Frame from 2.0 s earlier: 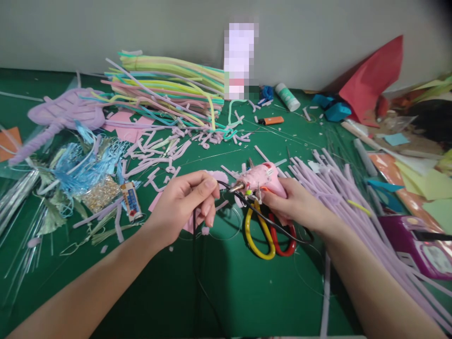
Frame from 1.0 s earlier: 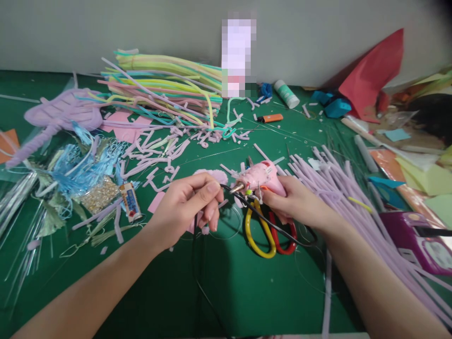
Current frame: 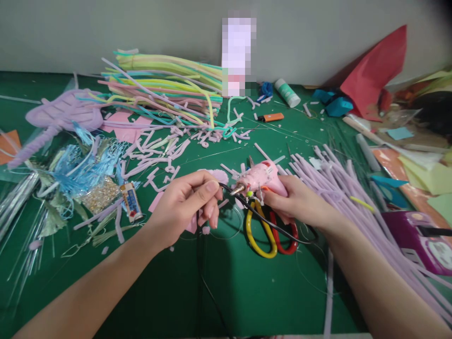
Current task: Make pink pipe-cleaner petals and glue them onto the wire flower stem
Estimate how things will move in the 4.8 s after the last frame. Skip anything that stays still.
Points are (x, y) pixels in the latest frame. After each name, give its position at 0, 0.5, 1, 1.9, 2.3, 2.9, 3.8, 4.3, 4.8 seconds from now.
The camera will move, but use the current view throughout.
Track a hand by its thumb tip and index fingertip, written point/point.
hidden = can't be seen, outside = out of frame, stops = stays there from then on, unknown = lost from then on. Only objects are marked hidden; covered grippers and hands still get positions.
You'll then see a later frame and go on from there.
pink hot glue gun: (263, 177) (263, 177) (263, 178) (265, 177) (264, 180) (298, 139) (288, 129) stops
black power cord: (244, 200) (244, 199) (246, 200) (246, 199) (246, 208) (247, 200) (239, 200) (238, 200) (233, 196)
left hand: (221, 182)/(219, 201) (220, 185)/(220, 199) (220, 192)/(220, 201) (221, 191)/(219, 208) (221, 194)/(209, 223) (222, 200)/(220, 214) (223, 213)/(226, 212) (222, 211)/(226, 211) (221, 204)/(220, 214)
right hand: (254, 197)/(273, 207) (254, 197)/(272, 206) (254, 199)/(271, 205) (255, 197)/(271, 203) (257, 207)/(272, 207) (287, 149)/(288, 165) (246, 207)/(240, 187) (250, 206)/(244, 199) (245, 205)/(237, 193)

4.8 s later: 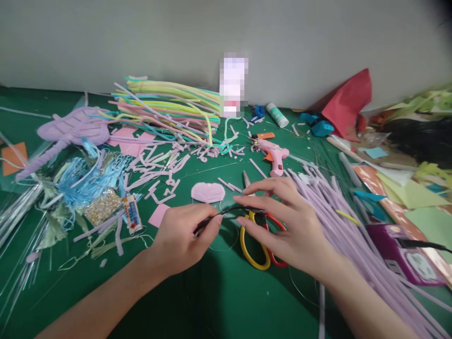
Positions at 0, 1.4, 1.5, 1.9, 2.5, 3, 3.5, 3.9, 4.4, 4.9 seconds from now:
black power cord: (230, 209) (233, 219) (234, 220) (237, 219) (235, 220) (236, 223) (238, 223) (240, 221) (241, 221) (234, 203)
left hand: (219, 217)/(218, 226) (226, 227)/(226, 235) (225, 226)/(225, 236) (224, 223)/(221, 242) (229, 219)/(221, 244) (229, 224)/(221, 246) (231, 223)/(225, 244) (232, 226)/(225, 243) (235, 221)/(227, 243) (220, 203)/(219, 224)
right hand: (241, 218)/(233, 207) (242, 201)/(243, 210) (254, 189)/(252, 199) (243, 209)/(242, 208) (242, 214)/(244, 219) (264, 203)/(260, 207) (249, 219)/(248, 227) (248, 218)/(248, 218) (252, 217)/(248, 224) (270, 230)/(269, 241)

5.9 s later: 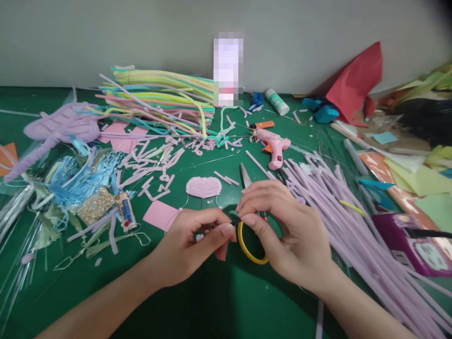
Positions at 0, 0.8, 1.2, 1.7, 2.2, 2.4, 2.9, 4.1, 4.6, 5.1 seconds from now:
black power cord: (237, 221) (236, 215) (236, 217) (227, 207) (264, 316) outside stops
long lilac pipe cleaner: hidden hidden hidden hidden hidden hidden hidden (269, 174) outside (298, 196)
left hand: (234, 223)/(232, 245) (231, 218)/(232, 240) (234, 221)/(232, 243) (225, 204)/(226, 227) (269, 270)/(265, 271) (261, 255)/(255, 245) (193, 226)/(200, 218) (200, 232)/(209, 225) (196, 232)/(206, 224) (164, 220)/(168, 197)
right hand: (244, 215)/(241, 221) (249, 216)/(247, 216) (253, 214)/(247, 218) (242, 232)/(233, 241) (295, 219)/(285, 229) (274, 244)/(274, 245) (273, 256)/(286, 253) (278, 176)/(273, 178) unknown

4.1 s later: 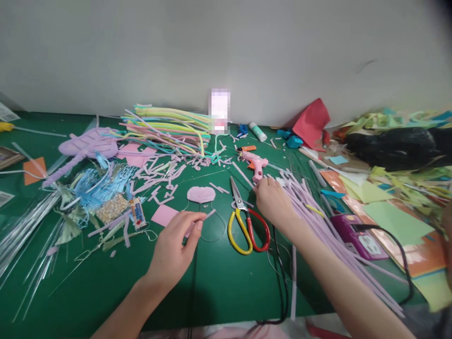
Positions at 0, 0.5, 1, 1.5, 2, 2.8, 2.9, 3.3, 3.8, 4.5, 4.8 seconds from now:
long lilac pipe cleaner: (253, 185) (317, 144) (261, 190) (280, 185) (272, 180) (284, 185) (287, 186) (277, 185) (265, 186) (266, 196) (265, 197)
left hand: (201, 223)/(207, 219) (198, 222)/(205, 218) (176, 211)/(178, 197) (192, 204)/(190, 211) (181, 197)/(185, 198) (207, 206)/(207, 205) (208, 202)/(208, 207) (165, 198)/(159, 204) (193, 203)/(193, 205) stops
right hand: (259, 186)/(257, 188) (315, 112)/(331, 100) (234, 193)/(225, 194) (244, 186)/(236, 188) (243, 185)/(243, 190) (275, 181)/(262, 190) (278, 182)/(265, 189) (257, 184)/(249, 192) (234, 193)/(234, 199) (228, 201)/(226, 203) (227, 202)/(225, 204)

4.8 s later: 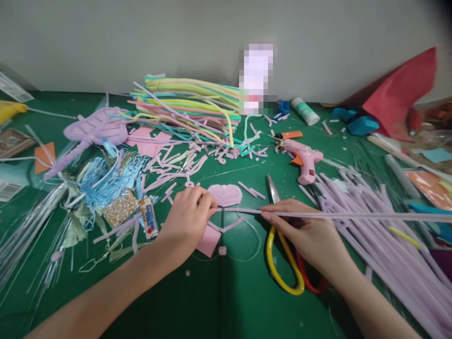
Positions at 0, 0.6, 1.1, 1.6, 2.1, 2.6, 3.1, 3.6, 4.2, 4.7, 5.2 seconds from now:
long lilac pipe cleaner: (333, 216) (328, 227) (323, 222) (323, 228) (324, 193) (309, 116) (321, 163) (234, 106) (189, 132) (193, 155) (277, 127)
wire frame with lilac petal: (225, 195) (226, 196) (225, 196) (228, 197) (225, 198) (226, 191) (222, 184) stops
left hand: (213, 206)/(213, 211) (214, 209)/(219, 207) (211, 207)/(209, 210) (210, 208)/(217, 209) (206, 199)/(205, 208) (213, 202)/(213, 196) (209, 196)/(209, 188) (212, 194)/(211, 188) (211, 194)/(211, 175) (208, 190)/(214, 179) (204, 194)/(211, 184)
right hand: (264, 212)/(260, 213) (262, 217)/(258, 219) (262, 215)/(260, 218) (260, 216)/(257, 218) (241, 206)/(241, 212) (234, 204)/(234, 204) (239, 196)/(229, 199) (230, 191)/(220, 188) (218, 201)/(216, 189) (217, 202)/(217, 194) (234, 189)/(230, 194)

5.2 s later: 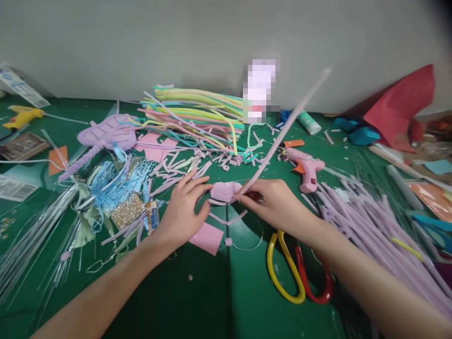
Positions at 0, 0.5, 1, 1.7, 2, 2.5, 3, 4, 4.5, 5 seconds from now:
long lilac pipe cleaner: (280, 137) (298, 135) (218, 124) (192, 130) (188, 158) (240, 165) (305, 209) (148, 178) (155, 177) (151, 174)
wire frame with lilac petal: (225, 192) (230, 190) (231, 188) (225, 185) (230, 184) (231, 191) (231, 184) (230, 186) stops
left hand: (209, 200)/(215, 190) (221, 195)/(226, 198) (226, 190)/(229, 195) (238, 194)/(232, 184) (234, 191)/(227, 194) (235, 200)/(236, 201) (231, 195)/(233, 185) (221, 195)/(214, 198) (219, 199)/(210, 202) (218, 197)/(210, 200)
right hand: (238, 195)/(234, 200) (236, 195)/(232, 197) (230, 196)/(230, 183) (231, 194)/(236, 198) (232, 194)/(237, 196) (239, 189)/(237, 191) (235, 188)/(233, 189) (247, 197)/(246, 202) (253, 195)/(250, 203) (254, 195)/(252, 201)

